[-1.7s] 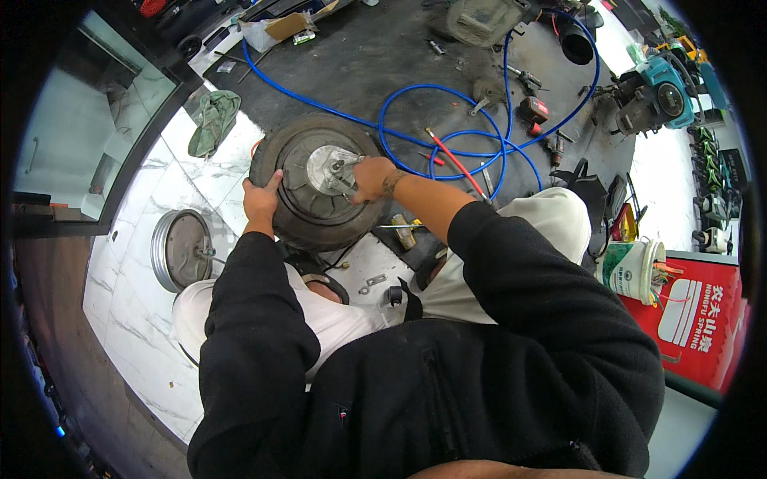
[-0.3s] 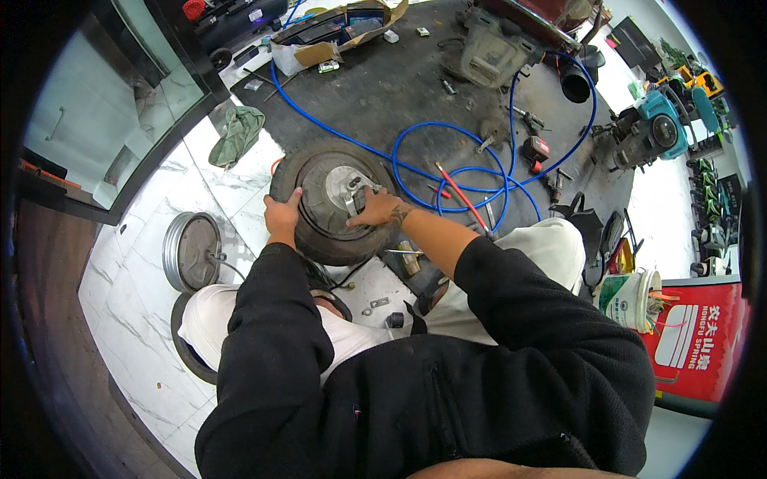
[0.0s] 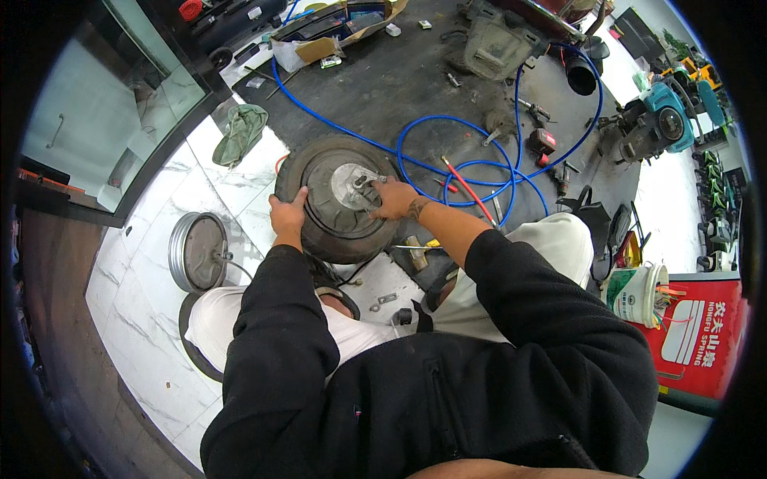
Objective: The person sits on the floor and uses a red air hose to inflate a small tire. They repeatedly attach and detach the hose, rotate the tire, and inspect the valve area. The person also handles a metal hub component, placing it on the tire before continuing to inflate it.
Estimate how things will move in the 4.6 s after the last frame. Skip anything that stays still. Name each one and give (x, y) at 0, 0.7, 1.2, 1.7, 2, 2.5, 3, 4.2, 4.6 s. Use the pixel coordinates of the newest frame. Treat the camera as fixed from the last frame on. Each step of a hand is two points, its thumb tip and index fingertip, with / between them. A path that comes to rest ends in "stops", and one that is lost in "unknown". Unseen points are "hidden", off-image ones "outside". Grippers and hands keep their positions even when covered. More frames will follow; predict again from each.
right hand: (372, 218)/(375, 182) (367, 224)/(375, 181) (372, 218)/(379, 180) (365, 231)/(379, 188) (360, 228)/(382, 195) (359, 236)/(379, 193) (365, 234)/(382, 191) (367, 232)/(386, 192) (366, 228)/(383, 199)

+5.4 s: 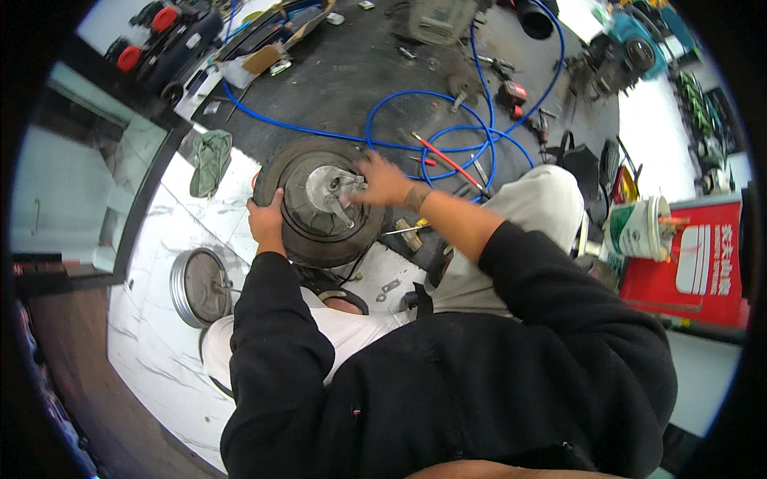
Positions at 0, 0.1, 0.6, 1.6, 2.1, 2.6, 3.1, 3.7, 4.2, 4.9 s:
small wheel with black tire: (319, 201) (318, 202) (314, 206) (386, 171) (397, 164) (371, 165) (361, 167) (358, 169) (344, 172) (375, 164)
silver drum brake hub plate: (330, 189) (328, 191) (317, 195) (412, 170) (406, 164) (402, 159) (384, 164) (374, 158) (361, 158) (405, 158)
slim black hand tool: hidden hidden hidden hidden hidden hidden (531, 273) (530, 248) (528, 228) (548, 121)
left hand: (280, 191)/(248, 200) (275, 190)/(251, 201) (269, 196)/(262, 208) (414, 190)/(377, 149) (429, 187)/(413, 138) (363, 143)/(322, 120) (341, 138)/(304, 120) (335, 143)/(297, 124) (320, 143)/(282, 129) (375, 151)/(327, 125)
right hand: (348, 200)/(361, 164) (364, 167)/(377, 140) (418, 129)/(430, 117) (418, 161)/(426, 174) (427, 164)/(432, 162) (559, 98)/(555, 106) (478, 297)/(482, 306) (535, 209)/(538, 207) (529, 221)/(534, 225) (550, 113)/(548, 112)

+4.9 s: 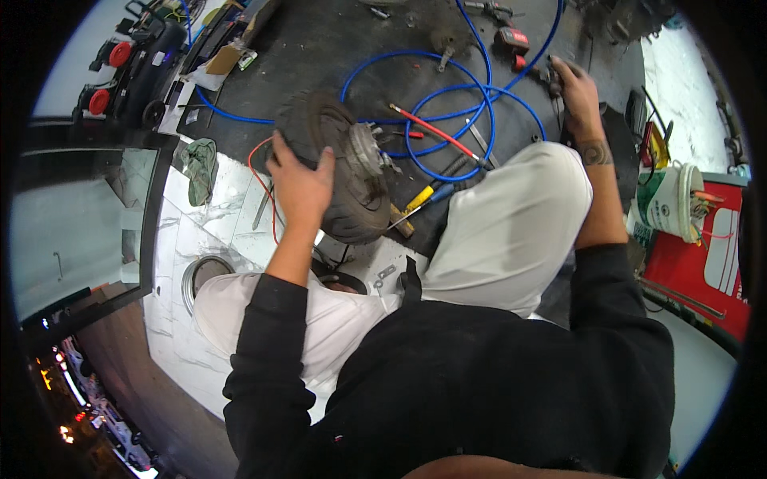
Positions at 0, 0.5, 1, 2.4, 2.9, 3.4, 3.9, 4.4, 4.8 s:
small wheel with black tire: (332, 165) (346, 158) (341, 162) (373, 149) (372, 154) (366, 157) (375, 156) (380, 151) (366, 152)
silver drum brake hub plate: (366, 151) hidden hidden hidden hidden (396, 140) stops
slim black hand tool: (554, 74) (449, 117) (434, 123) hidden hidden hidden hidden hidden hidden
left hand: (329, 152)/(273, 135) (380, 146)/(370, 130) (378, 150)/(370, 137) (296, 135)/(286, 131) (320, 154)/(333, 170) (317, 149)/(320, 169) (309, 148)/(330, 165) (320, 140)/(327, 157) (311, 143)/(322, 166)
right hand: (551, 68)/(550, 65) (434, 121)/(441, 117) (415, 129)/(426, 133) (410, 126)/(409, 135) (413, 133)/(415, 137) (407, 132)/(410, 139) (413, 120)/(415, 143) (416, 126)/(418, 139) (432, 121)/(428, 135)

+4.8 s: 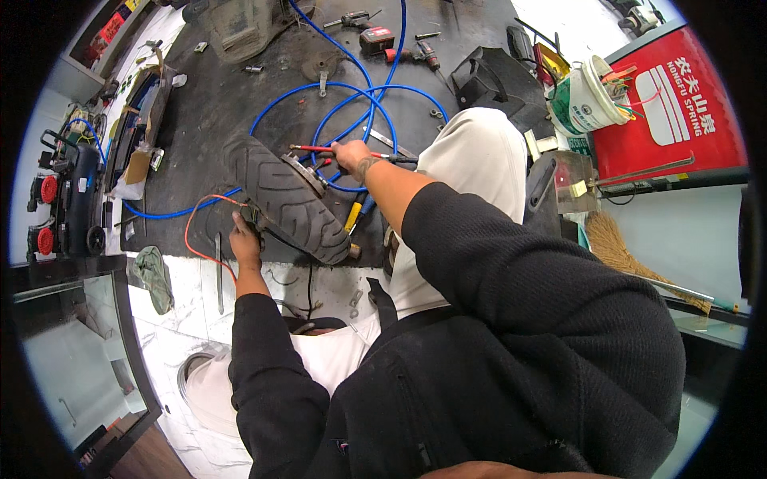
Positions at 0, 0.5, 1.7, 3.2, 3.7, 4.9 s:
small wheel with black tire: (286, 199) (286, 202) (280, 208) (277, 217) (274, 217) (305, 197)
left hand: (235, 211)/(255, 229) (233, 213)/(254, 226) (233, 219)/(255, 224) (232, 225)/(251, 225) (241, 229)/(250, 224) (240, 209)/(258, 219)
right hand: (332, 143)/(335, 158) (323, 155)/(322, 156) (317, 160)/(314, 154) (312, 165)/(310, 161) (301, 183)/(302, 173) (471, 111)/(479, 116)

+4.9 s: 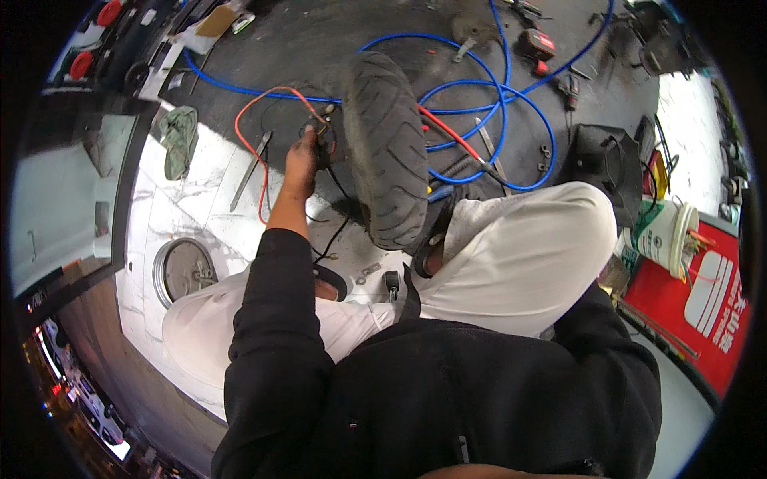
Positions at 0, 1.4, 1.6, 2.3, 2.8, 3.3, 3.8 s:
small wheel with black tire: (385, 151) (393, 153) (376, 154) (358, 162) (348, 177) (341, 170) (340, 167)
silver drum brake hub plate: hidden (432, 143) (419, 143) (401, 149) (384, 155) stops
small metal axle nut: (544, 151) (547, 166) (551, 161) (574, 134) (481, 81) (415, 134) (414, 140)
left hand: (311, 125)/(324, 144) (380, 145)/(373, 99) (359, 154)/(349, 107) (331, 159)/(326, 114) (340, 151)/(333, 103) (349, 148)/(342, 101) (346, 144)/(339, 98)
right hand: (573, 169)/(576, 177) (534, 162)/(543, 163) (536, 169)/(540, 174) (575, 133)/(566, 127) (487, 86)/(474, 75) (415, 136)/(417, 134) (414, 136)/(414, 137)

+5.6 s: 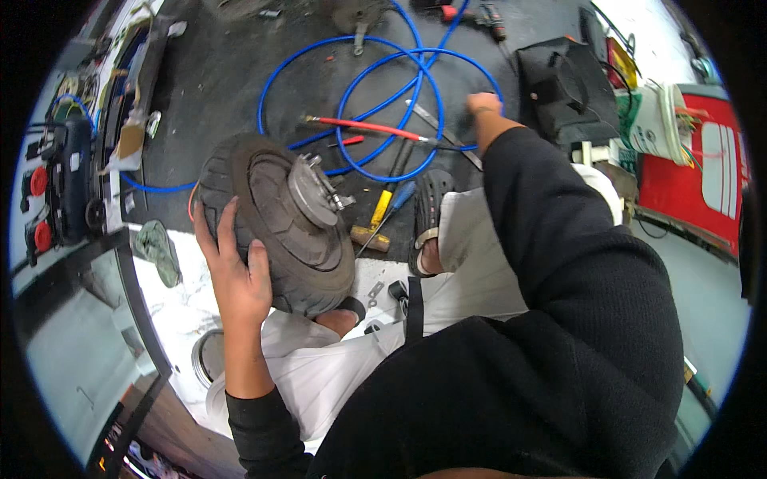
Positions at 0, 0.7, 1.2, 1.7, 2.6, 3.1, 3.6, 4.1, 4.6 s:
small wheel with black tire: (277, 225) (265, 234) (265, 248) (273, 247) (277, 247) (271, 231) (270, 240) (269, 253) (263, 256)
silver drum brake hub plate: (314, 190) (295, 202) (298, 210) (300, 218) (306, 213) (302, 200) (290, 198) (284, 215) (277, 224)
small metal axle nut: (489, 97) (489, 97) (489, 97) (489, 97) (489, 97) (447, 108) (389, 127) (315, 158) (302, 179)
left hand: (253, 244)/(234, 202) (268, 237)/(240, 199) (285, 232)/(267, 216) (254, 232)/(238, 216) (248, 232)/(231, 217) (243, 250)/(231, 234) (234, 247)/(218, 236) (247, 226)/(226, 217) (240, 235)/(224, 228)
right hand: (469, 95)/(478, 101) (481, 123)/(485, 121) (468, 118)/(475, 116) (364, 116)/(365, 104) (364, 125)/(375, 125) (474, 106)/(485, 94) (463, 110)/(467, 112) (316, 145)/(320, 140) (315, 172)/(313, 157)

